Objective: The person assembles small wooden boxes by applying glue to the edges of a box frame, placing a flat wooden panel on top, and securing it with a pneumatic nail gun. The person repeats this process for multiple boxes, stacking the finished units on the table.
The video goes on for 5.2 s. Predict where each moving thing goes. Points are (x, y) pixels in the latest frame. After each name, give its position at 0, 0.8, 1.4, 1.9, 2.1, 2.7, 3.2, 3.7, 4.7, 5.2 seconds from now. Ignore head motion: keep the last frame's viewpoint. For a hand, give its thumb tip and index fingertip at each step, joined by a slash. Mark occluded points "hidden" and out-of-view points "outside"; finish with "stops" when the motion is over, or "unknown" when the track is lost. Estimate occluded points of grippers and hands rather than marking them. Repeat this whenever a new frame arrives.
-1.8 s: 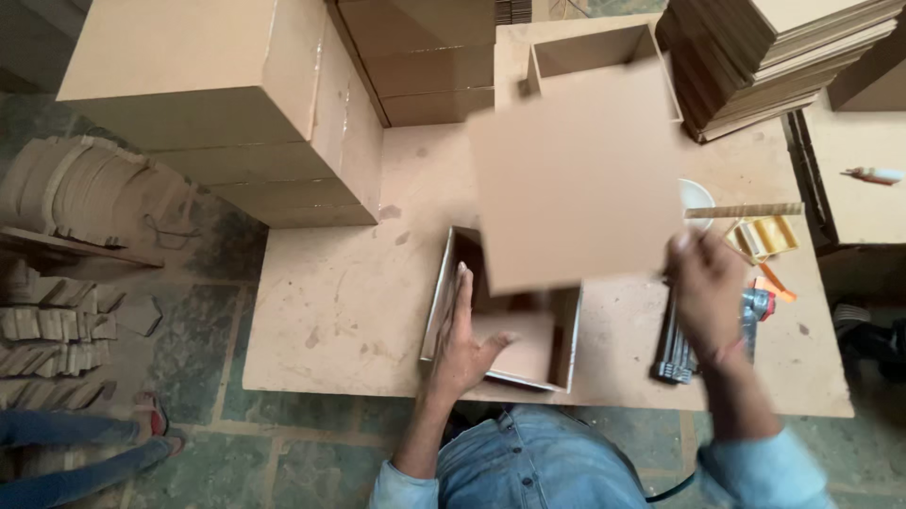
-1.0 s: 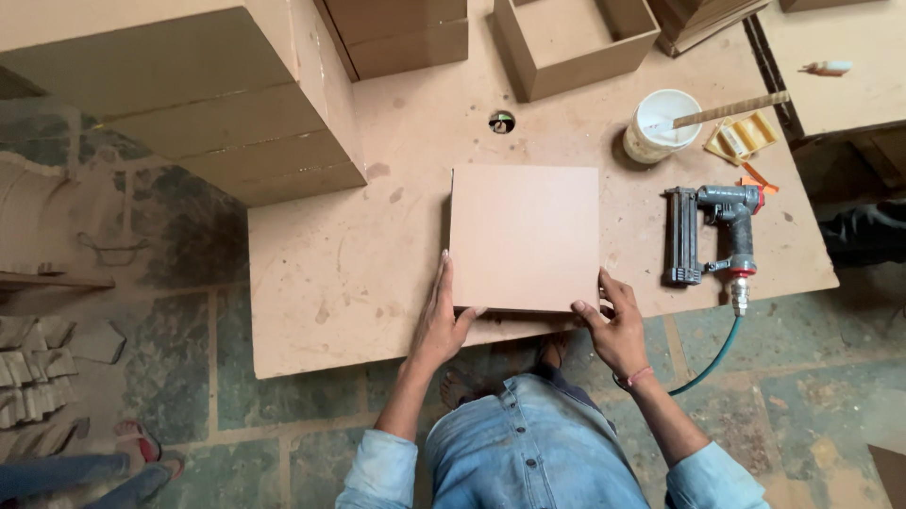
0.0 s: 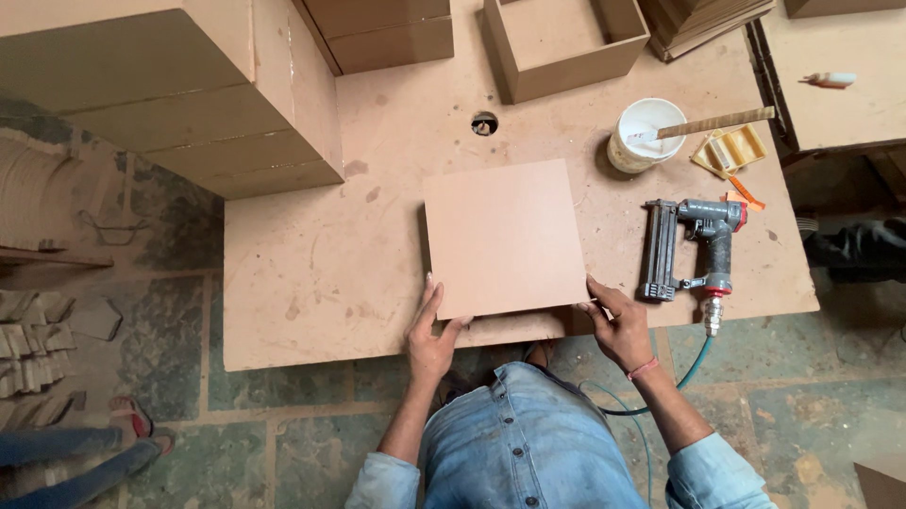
square wooden panel: (505, 238) (506, 242) (507, 238) (504, 244) (501, 243) (498, 239) (506, 237) (510, 236) (512, 225) (505, 213)
wooden box frame: (504, 247) (502, 250) (505, 247) (502, 253) (499, 253) (496, 250) (502, 247) (505, 247) (507, 234) (501, 223)
pneumatic nail gun: (694, 240) (694, 240) (698, 240) (678, 311) (622, 341) (588, 347) (512, 352) (474, 359) (532, 346) (616, 316)
left hand: (462, 319)/(440, 285) (459, 321)/(440, 285) (462, 320)/(442, 287) (463, 320)/(444, 288) (463, 320)/(443, 289) (462, 318)/(443, 285) (459, 315)/(453, 286) (458, 314)/(455, 286) (449, 198)/(444, 164) (466, 289)/(456, 273)
right hand: (583, 304)/(587, 278) (536, 178)/(538, 170) (699, 262)/(732, 267) (689, 338)/(691, 346) (638, 377)/(638, 359) (602, 382)/(613, 368) (546, 386)/(551, 347) (518, 394)/(523, 357) (561, 358)/(570, 357) (625, 345)/(627, 321)

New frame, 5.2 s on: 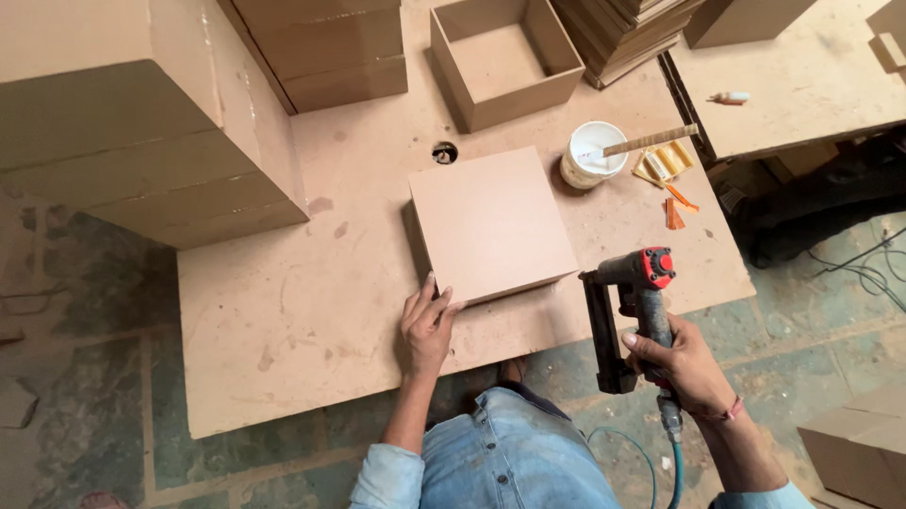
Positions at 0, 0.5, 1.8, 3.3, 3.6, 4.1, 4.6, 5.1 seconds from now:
square wooden panel: (491, 226) (495, 225) (505, 221) (483, 256) (486, 255) stops
wooden box frame: (488, 236) (493, 235) (500, 232) (481, 265) stops
pneumatic nail gun: (631, 307) (626, 302) (525, 319) (627, 298) (624, 335) (618, 333) (581, 340) (574, 344)
left hand: (460, 305)/(449, 290) (458, 302)/(452, 290) (456, 306)/(463, 287) (471, 339)/(436, 311) (472, 335)/(439, 311) (468, 338)/(441, 315) (460, 337)/(447, 319) (460, 336)/(451, 318)
right hand: (626, 337)/(622, 315) (620, 336)/(619, 315) (524, 361)/(520, 330) (621, 331)/(622, 312) (620, 370)/(616, 343) (611, 368)/(609, 343) (581, 384)/(577, 349) (570, 384)/(568, 350)

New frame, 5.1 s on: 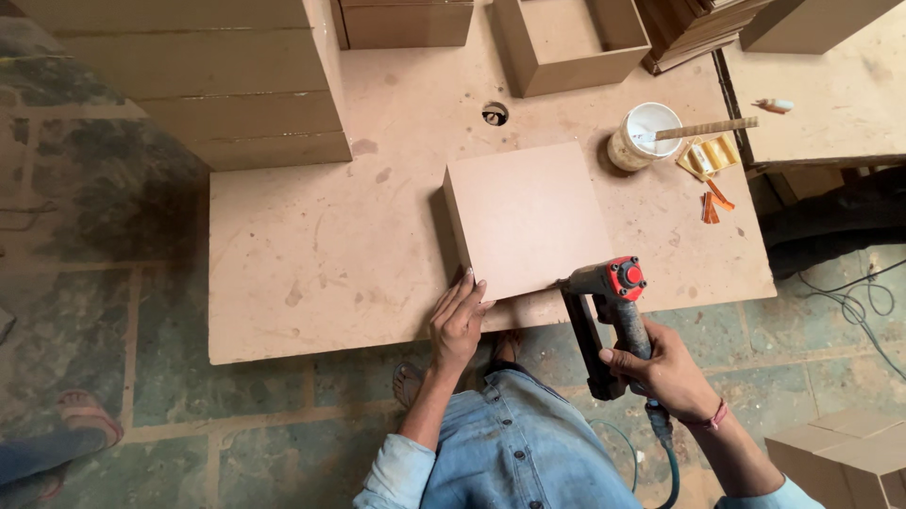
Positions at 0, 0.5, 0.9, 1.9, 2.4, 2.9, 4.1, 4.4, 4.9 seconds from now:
pneumatic nail gun: (609, 317) (559, 323) (572, 329) (654, 312) (655, 303) (654, 302) (565, 322) (576, 327) (677, 264)
left hand: (486, 302)/(481, 282) (479, 298)/(487, 278) (479, 289)/(479, 270) (492, 305)/(475, 281) (497, 305)/(483, 280) (499, 305)/(483, 280) (489, 303)/(491, 278) (492, 306)/(494, 280) (453, 295)/(449, 289)
right hand: (603, 354)/(599, 323) (558, 366)/(553, 333) (572, 371)/(566, 336) (649, 344)/(647, 316) (647, 337)/(646, 311) (645, 337)/(644, 310) (568, 363)/(564, 340) (581, 367)/(582, 353) (690, 271)/(673, 267)

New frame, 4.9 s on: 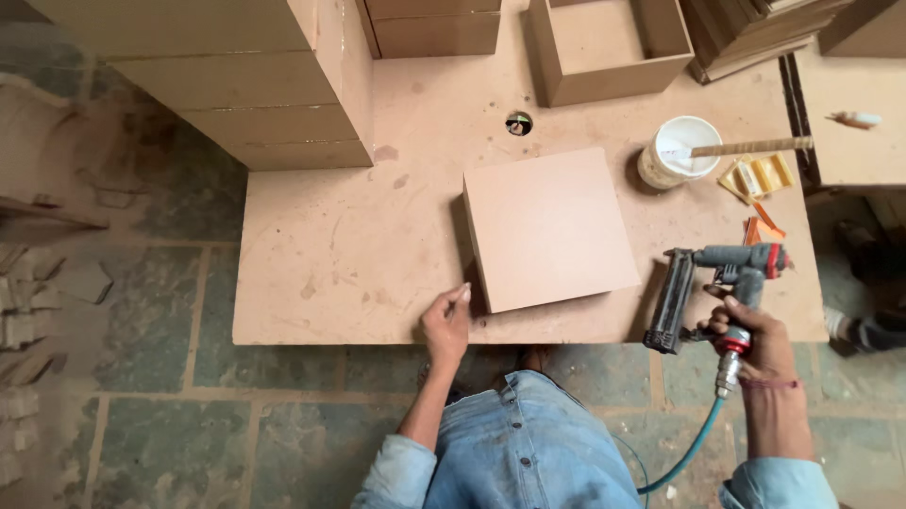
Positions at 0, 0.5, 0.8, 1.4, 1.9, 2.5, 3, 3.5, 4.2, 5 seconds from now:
square wooden panel: (551, 228) (535, 230) (512, 280) outside outside outside stops
wooden box frame: (545, 238) (532, 239) (512, 289) outside outside outside stops
pneumatic nail gun: (718, 290) (694, 268) stops
wooden box frame: (610, 41) (610, 41) (610, 41) (610, 41) (610, 41) (610, 41) (567, 81) (479, 225) (484, 229) (481, 234)
wooden glue stick: (743, 147) (743, 147) (743, 147) (743, 147) (743, 147) (743, 147) (743, 147) (743, 147) (719, 159) (737, 212)
left hand: (465, 294)/(464, 287) (487, 268)/(457, 237) (462, 323)/(453, 306) (182, 23)/outside outside (71, 60)/(2, 40) (424, 262)/(417, 238) (417, 259)/(399, 219) (416, 263)/(398, 219) (404, 234)/(405, 189)
right hand: (731, 300)/(713, 292) (633, 247)/(636, 223) (577, 290)/(567, 268) outside outside (480, 9)/outside (565, 153)/(552, 135) (562, 227)/(554, 212) (688, 174)/(691, 167) (742, 237)/(731, 235)

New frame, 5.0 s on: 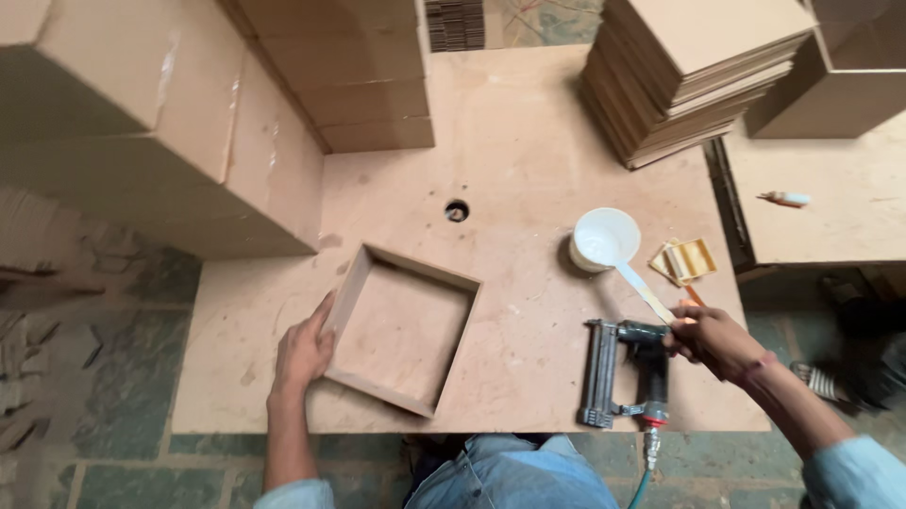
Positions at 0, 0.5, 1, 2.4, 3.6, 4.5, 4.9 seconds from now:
wooden box frame: (401, 331) (392, 322) (388, 318) (398, 342) (431, 334) (423, 332) (423, 332)
wooden glue stick: (655, 303) (507, 306) (480, 350) (462, 436) (498, 430) (358, 436) (612, 285)
left hand: (332, 331)/(332, 288) (329, 320)/(331, 282) (327, 313)/(328, 276) (415, 407)/(398, 359) (441, 397)/(423, 346) (345, 389)/(331, 368) (410, 416)/(389, 367)
right hand: (675, 323)/(667, 319) (532, 321)/(519, 303) (525, 352)/(493, 337) (500, 440)/(501, 415) (528, 436)/(536, 408) (421, 458)/(408, 416) (640, 303)/(641, 296)

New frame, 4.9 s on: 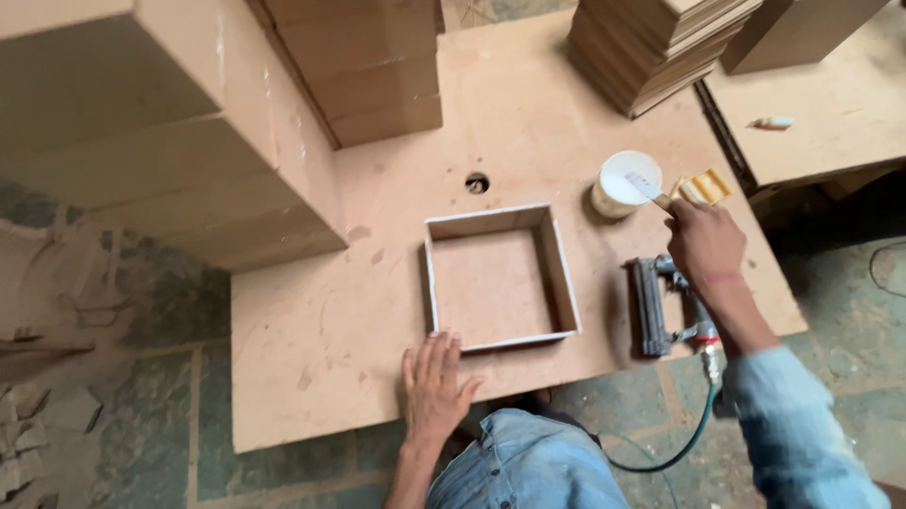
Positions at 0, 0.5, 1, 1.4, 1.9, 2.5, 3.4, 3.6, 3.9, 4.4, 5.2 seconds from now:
pneumatic nail gun: (668, 300) (668, 300) (668, 300) (668, 300) (668, 300) (668, 300) (681, 276) (683, 281) (664, 303) (594, 337) (527, 356)
wooden box frame: (501, 279) (501, 279) (501, 279) (490, 289) (485, 281) (486, 277) (489, 274) (488, 276) (482, 277) stops
wooden glue stick: (662, 202) (667, 167) stops
square wooden panel: hidden outside outside (522, 197) (486, 272) (487, 269) (488, 268) (489, 269) (486, 268) (480, 268) (488, 262)
left hand: (480, 381)/(453, 334) (494, 373)/(466, 341) (475, 367)/(445, 333) (502, 323)/(434, 280) (474, 356)/(418, 307) (470, 348)/(429, 315) (467, 349)/(436, 324) (468, 350)/(437, 324) (466, 347)/(436, 321) (466, 343)/(435, 318) (459, 341)/(443, 315)
right hand: (674, 228)/(673, 222) (609, 37)/outside (629, 39)/(632, 15) (620, 196)/(613, 224) (561, 311)/(566, 284) (565, 321)/(567, 291) (688, 301)/(717, 286) (691, 302)/(711, 298) (674, 318)/(668, 312) (609, 360)/(607, 346) (554, 383)/(551, 357)

